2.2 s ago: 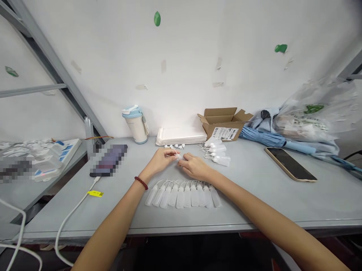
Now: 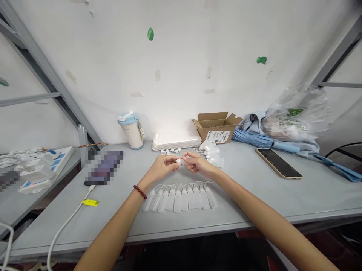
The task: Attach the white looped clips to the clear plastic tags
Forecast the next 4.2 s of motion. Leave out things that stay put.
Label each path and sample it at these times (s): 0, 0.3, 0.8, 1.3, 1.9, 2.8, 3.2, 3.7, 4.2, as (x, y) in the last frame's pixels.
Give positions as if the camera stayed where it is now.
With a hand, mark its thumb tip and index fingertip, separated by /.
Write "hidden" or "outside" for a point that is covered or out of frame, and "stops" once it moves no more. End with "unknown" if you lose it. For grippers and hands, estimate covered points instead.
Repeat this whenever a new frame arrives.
small clear plastic dropper bottle: (184, 161) (182, 161) (181, 158) (182, 157) (183, 160) (215, 141) (211, 144) hidden hidden
small white cap: (179, 161) (177, 161) (176, 158) (176, 158) (178, 161) (210, 142) hidden hidden hidden
small white cap: hidden hidden hidden hidden hidden (161, 156) (160, 158) (170, 161) (171, 161)
left hand: (183, 162)/(183, 165) (181, 156)/(178, 170) (180, 154)/(178, 166) (180, 154)/(180, 163) (182, 161)/(179, 167) (159, 159)/(162, 158) (159, 160)/(162, 159) (170, 161)/(169, 164) (173, 161)/(170, 164)
right hand: (183, 157)/(188, 160) (181, 158)/(186, 161) (182, 158)/(181, 158) (185, 155)/(183, 157) (185, 156)/(191, 163) (215, 141)/(212, 140) (214, 145)/(212, 143) (212, 163)/(207, 166) (215, 196)/(211, 201)

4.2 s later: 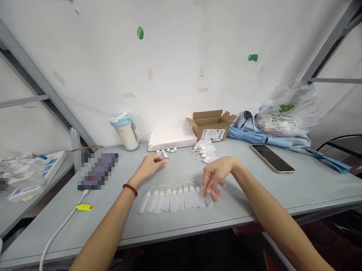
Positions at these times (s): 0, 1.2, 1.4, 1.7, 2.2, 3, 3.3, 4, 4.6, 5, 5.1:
small clear plastic dropper bottle: (208, 198) (207, 179) (205, 171) (193, 161) (183, 167) (185, 168) (182, 165) (186, 165) stops
small white cap: (166, 161) (166, 161) (166, 161) (175, 165) (176, 164) (179, 166) (177, 163) (180, 163) stops
left hand: (167, 161)/(165, 164) (168, 161)/(166, 164) (169, 161)/(167, 164) (178, 165)/(176, 166) (179, 165)/(180, 167) (181, 163)/(175, 173) (179, 158)/(177, 169) (181, 162)/(177, 172) (182, 163)/(178, 173) (181, 160)/(176, 174) (182, 159)/(177, 174)
right hand: (209, 194)/(205, 199) (206, 179)/(205, 182) (203, 173)/(203, 176) (193, 165)/(192, 165) (185, 169)/(188, 167) (182, 162)/(187, 162) (182, 157)/(187, 160) (182, 157)/(187, 158) (182, 158)/(186, 160) (181, 162)/(185, 159) (182, 162)/(185, 158)

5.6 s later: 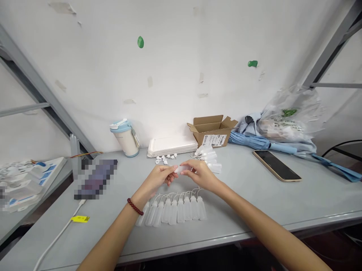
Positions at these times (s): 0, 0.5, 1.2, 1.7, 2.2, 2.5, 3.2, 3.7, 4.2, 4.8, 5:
small clear plastic dropper bottle: (182, 169) (181, 170) (179, 170) (180, 170) (180, 171) (180, 172) (181, 168) (213, 146) (212, 150) (209, 150) hidden
small white cap: (176, 171) (176, 171) (174, 171) (176, 172) (175, 173) (175, 173) (176, 169) (206, 146) (206, 151) hidden hidden
left hand: (179, 165)/(178, 178) (179, 170)/(176, 177) (177, 167)/(176, 180) (178, 168)/(176, 180) (178, 169)/(175, 182) (179, 173)/(172, 184) (176, 168)/(178, 177) (161, 167)/(166, 160) (162, 167)/(169, 164) (165, 167)/(166, 163) (170, 168)/(169, 165)
right hand: (180, 171)/(179, 169) (180, 168)/(181, 174) (179, 170)/(177, 172) (179, 171)/(177, 173) (179, 171)/(177, 175) (179, 170)/(184, 178) (183, 166)/(179, 167) (210, 147)/(206, 144) (212, 152)/(207, 148) (209, 149)/(208, 148) (202, 170)/(196, 166)

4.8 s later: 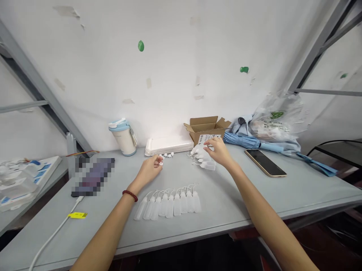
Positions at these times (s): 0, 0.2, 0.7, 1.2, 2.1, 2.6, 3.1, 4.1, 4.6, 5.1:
small clear plastic dropper bottle: (196, 202) (196, 202) (203, 204) (199, 170) (180, 170) (180, 170) (181, 170) (180, 170) stops
small white cap: (161, 163) (167, 164) (167, 166) (169, 166) (173, 168) (174, 167) (174, 168) stops
left hand: (162, 165)/(164, 161) (167, 165)/(167, 163) (170, 166)/(168, 165) (172, 167)/(170, 165) (175, 168)/(171, 162) (174, 164)/(174, 167) (176, 170)/(175, 166) (177, 170)/(176, 172) (177, 167)/(174, 176) (177, 166)/(173, 176)
right hand: (205, 148)/(204, 147) (198, 167)/(193, 164) (201, 208)/(200, 209) (198, 173)/(199, 173) (180, 168)/(184, 167) (179, 167)/(183, 167) (180, 167)/(183, 167) (179, 168)/(183, 168) (180, 166)/(184, 167) (178, 167)/(181, 165)

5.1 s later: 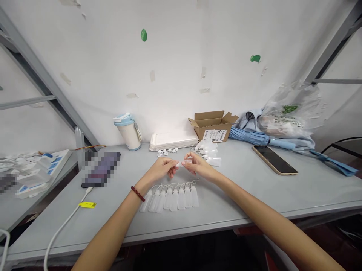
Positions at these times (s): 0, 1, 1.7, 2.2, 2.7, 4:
small clear plastic dropper bottle: (182, 163) (183, 162) (184, 163) (184, 164) (186, 166) (215, 154)
small white cap: (177, 166) (178, 165) (178, 165) (179, 165) (181, 168) (209, 155)
left hand: (180, 161)/(177, 171) (181, 161)/(178, 172) (181, 165)/(179, 169) (180, 164)/(177, 173) (182, 168)/(180, 171) (162, 158)/(168, 156)
right hand: (182, 162)/(185, 161) (185, 159)/(189, 161) (184, 157)/(191, 162) (185, 157)/(190, 162) (185, 155)/(191, 164) (212, 156)/(216, 154)

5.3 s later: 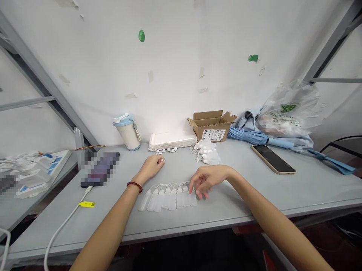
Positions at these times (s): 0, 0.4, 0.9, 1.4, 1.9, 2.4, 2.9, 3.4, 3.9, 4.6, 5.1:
small clear plastic dropper bottle: (193, 196) (201, 196) (189, 167) (184, 164) (186, 162) (183, 164) (182, 165) (184, 163) (184, 165) (182, 162) (181, 163)
small white cap: (163, 160) (164, 163) (175, 164) (179, 179) (179, 176) (175, 158) (176, 160) (178, 162) (179, 164) (176, 162) (175, 162)
left hand: (164, 161)/(165, 162) (166, 163)/(163, 164) (178, 164)/(176, 165) (179, 168)/(179, 169) (181, 176)/(183, 176) (176, 158)/(177, 158) (177, 159)/(178, 159) (180, 162)/(179, 161) (182, 163)/(181, 169) (178, 157)/(179, 169) (180, 164)/(179, 163)
right hand: (199, 194)/(192, 196) (199, 194)/(197, 198) (193, 172)/(193, 172) (188, 169)/(188, 170) (188, 167)/(187, 156) (187, 169)/(182, 161) (185, 167)/(183, 161) (186, 159)/(188, 156) (186, 158)/(188, 155) (185, 162)/(181, 158) (185, 161)/(183, 164)

